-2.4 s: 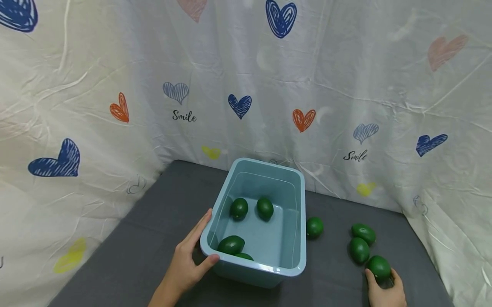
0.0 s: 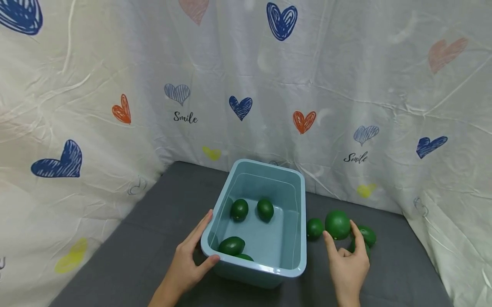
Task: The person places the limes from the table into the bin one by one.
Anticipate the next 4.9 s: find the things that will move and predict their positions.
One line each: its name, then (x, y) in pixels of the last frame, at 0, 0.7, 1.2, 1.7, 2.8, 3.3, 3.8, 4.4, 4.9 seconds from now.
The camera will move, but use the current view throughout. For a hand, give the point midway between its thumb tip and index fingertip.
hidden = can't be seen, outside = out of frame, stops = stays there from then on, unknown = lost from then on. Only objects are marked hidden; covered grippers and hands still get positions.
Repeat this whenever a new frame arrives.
green lime: (337, 224) (315, 213) (307, 209) (289, 214) (254, 247) stops
right hand: (321, 222) (299, 211) (290, 208) (286, 206) (312, 212) (312, 223) (303, 227) (301, 227) (299, 225)

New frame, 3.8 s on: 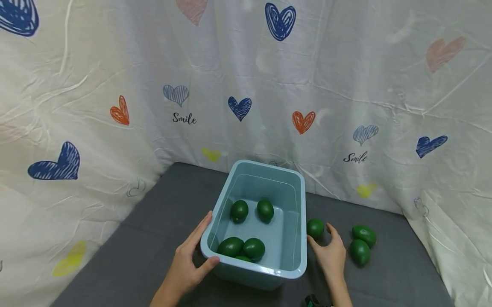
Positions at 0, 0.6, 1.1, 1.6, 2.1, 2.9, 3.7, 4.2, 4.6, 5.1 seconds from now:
green lime: (315, 229) (315, 228) (315, 228) (323, 220) (329, 212) (307, 207) (282, 215) stops
right hand: (303, 227) (301, 228) (299, 226) (307, 220) (311, 212) (288, 207) (283, 205) (300, 209) (318, 214) (336, 223)

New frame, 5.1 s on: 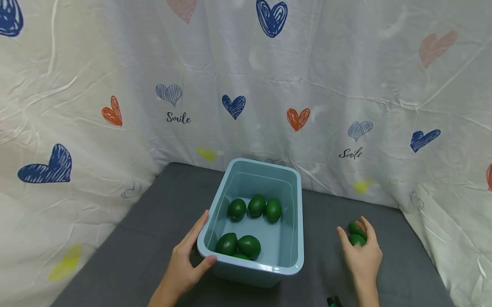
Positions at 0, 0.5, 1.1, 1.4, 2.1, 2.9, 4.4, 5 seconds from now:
green lime: (357, 241) (357, 241) (357, 246) (357, 245) (357, 245) (351, 235) (316, 212) (297, 212)
right hand: (332, 219) (341, 232) (342, 238) (340, 239) (340, 239) (333, 228) (297, 207) (278, 208)

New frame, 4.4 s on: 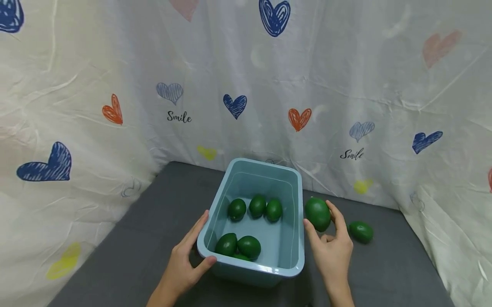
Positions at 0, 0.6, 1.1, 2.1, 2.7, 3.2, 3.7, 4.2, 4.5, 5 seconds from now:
green lime: (317, 213) (298, 213) (296, 214) (272, 224) stops
right hand: (298, 207) (278, 208) (277, 209) (279, 209) (306, 211) (331, 223) (345, 229) (345, 228) stops

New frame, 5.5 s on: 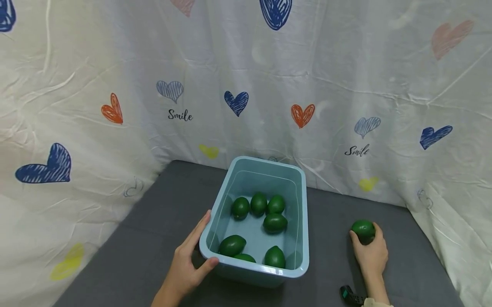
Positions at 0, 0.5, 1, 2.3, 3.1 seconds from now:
green lime: (363, 230) (358, 229) (353, 221) (302, 216) (242, 221)
right hand: (346, 225) (341, 225) (335, 217) (287, 214) (283, 214)

